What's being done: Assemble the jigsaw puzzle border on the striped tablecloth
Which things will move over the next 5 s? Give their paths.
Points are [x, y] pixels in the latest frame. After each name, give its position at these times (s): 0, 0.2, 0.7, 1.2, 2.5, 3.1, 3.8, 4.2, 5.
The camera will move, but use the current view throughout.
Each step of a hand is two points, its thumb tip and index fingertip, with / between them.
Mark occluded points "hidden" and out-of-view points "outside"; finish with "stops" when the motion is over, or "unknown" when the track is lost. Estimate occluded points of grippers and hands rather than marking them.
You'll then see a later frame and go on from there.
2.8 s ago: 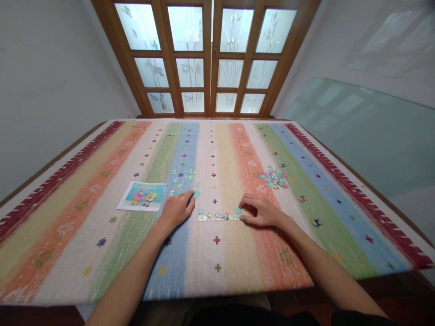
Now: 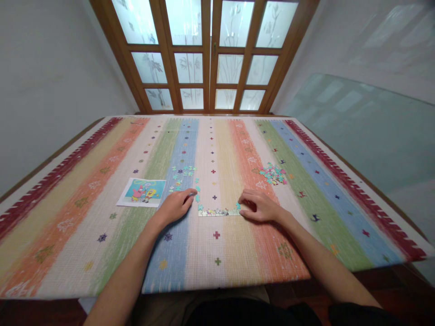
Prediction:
left hand: [192, 198]/[197, 195] [194, 200]/[197, 196] [197, 201]/[197, 198] [198, 201]/[197, 199] [198, 201]/[198, 203] stops

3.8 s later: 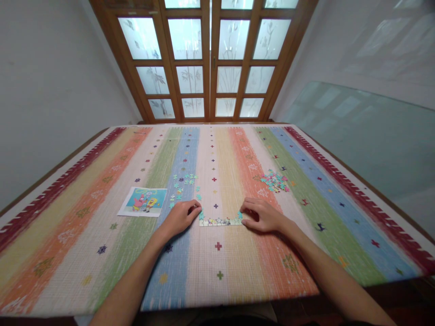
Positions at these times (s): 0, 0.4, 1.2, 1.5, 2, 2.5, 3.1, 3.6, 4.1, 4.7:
left hand: [201, 209]/[201, 213] [200, 212]/[200, 212] [201, 212]/[201, 213] [201, 211]/[201, 213] [202, 200]/[202, 193] [204, 203]/[206, 196] [183, 203]/[186, 201] [179, 199]/[176, 198] [181, 200]/[180, 202] [187, 200]/[185, 201]

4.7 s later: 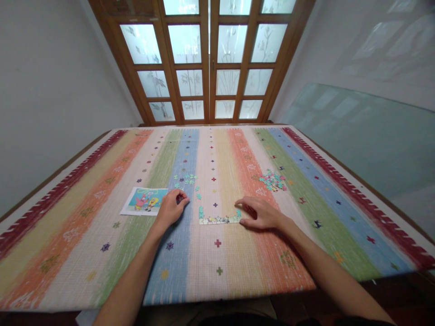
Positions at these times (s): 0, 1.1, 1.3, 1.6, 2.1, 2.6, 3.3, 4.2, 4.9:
teal puzzle edge piece: [186, 199] [227, 217] [233, 209] [240, 206] [238, 208] stops
left hand: [187, 199]/[186, 200] [226, 214]/[223, 212] [217, 208]/[217, 200] [207, 204]/[208, 195] [206, 207]/[207, 201] [206, 210]/[204, 208] [208, 211]/[205, 212] [205, 223]/[198, 212] [202, 204]/[202, 200]
right hand: [242, 221]/[237, 208] [230, 221]/[230, 217] [236, 214]/[236, 210] [243, 208]/[242, 207] [241, 208]/[239, 208] [240, 208]/[238, 209] [238, 207]/[238, 209] [240, 223]/[238, 209] [239, 217]/[238, 207]

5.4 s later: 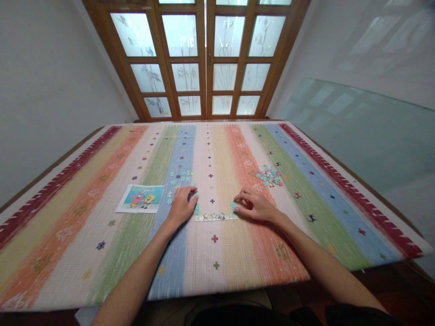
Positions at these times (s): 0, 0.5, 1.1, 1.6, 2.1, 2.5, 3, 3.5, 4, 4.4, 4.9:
teal puzzle edge piece: [195, 194] [194, 194] [203, 197] [221, 215] [222, 213] [233, 200] stops
left hand: [195, 197]/[197, 192] [193, 196]/[193, 193] [200, 196]/[199, 196] [219, 212]/[218, 213] [212, 207]/[214, 207] [196, 207]/[194, 206] [197, 213]/[193, 208] [197, 215]/[192, 209] [197, 215]/[195, 206] [198, 221]/[195, 207] [198, 221]/[194, 208]
right hand: [236, 208]/[235, 204] [236, 209]/[236, 207] [233, 208]/[231, 206] [223, 221]/[219, 213] [226, 217]/[224, 212] [237, 201]/[236, 201] [236, 201]/[234, 200] [234, 200]/[233, 200] [234, 199]/[232, 199] [234, 220]/[233, 201] [234, 219]/[233, 200]

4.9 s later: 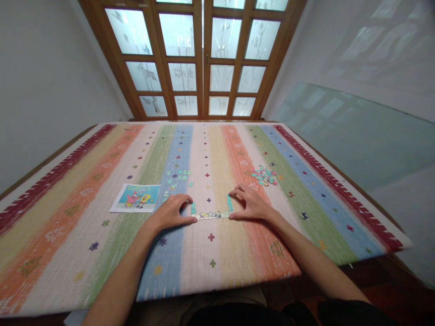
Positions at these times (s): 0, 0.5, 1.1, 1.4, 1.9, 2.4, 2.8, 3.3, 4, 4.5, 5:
teal puzzle edge piece: hidden hidden hidden hidden hidden [178, 172] [178, 172] [178, 172] [178, 170] [186, 176] [193, 188]
left hand: [195, 220]/[190, 207] [195, 220]/[190, 207] [194, 210]/[191, 207] [193, 206]/[191, 208] [192, 204]/[191, 207] [186, 196]/[185, 198] [158, 191]/[165, 183] [175, 173]/[179, 170] [176, 174]/[180, 173] [184, 179]/[187, 175] [190, 191]/[192, 188]

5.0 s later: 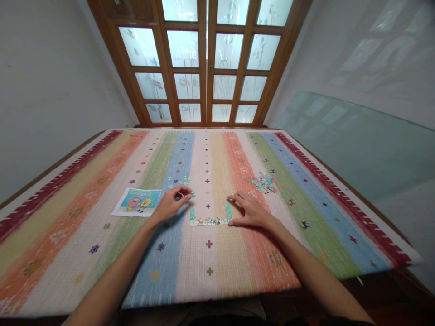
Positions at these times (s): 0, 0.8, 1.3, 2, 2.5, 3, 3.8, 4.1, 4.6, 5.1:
teal puzzle edge piece: [192, 194] [190, 200] [192, 205] stops
left hand: [190, 196]/[191, 194] [188, 199]/[190, 198] [190, 203]/[193, 204] [191, 204]/[193, 206] [191, 203]/[192, 206] [191, 204]/[191, 207] [193, 226]/[192, 207] [193, 225]/[193, 208] [193, 221]/[194, 206] [193, 220]/[194, 208]

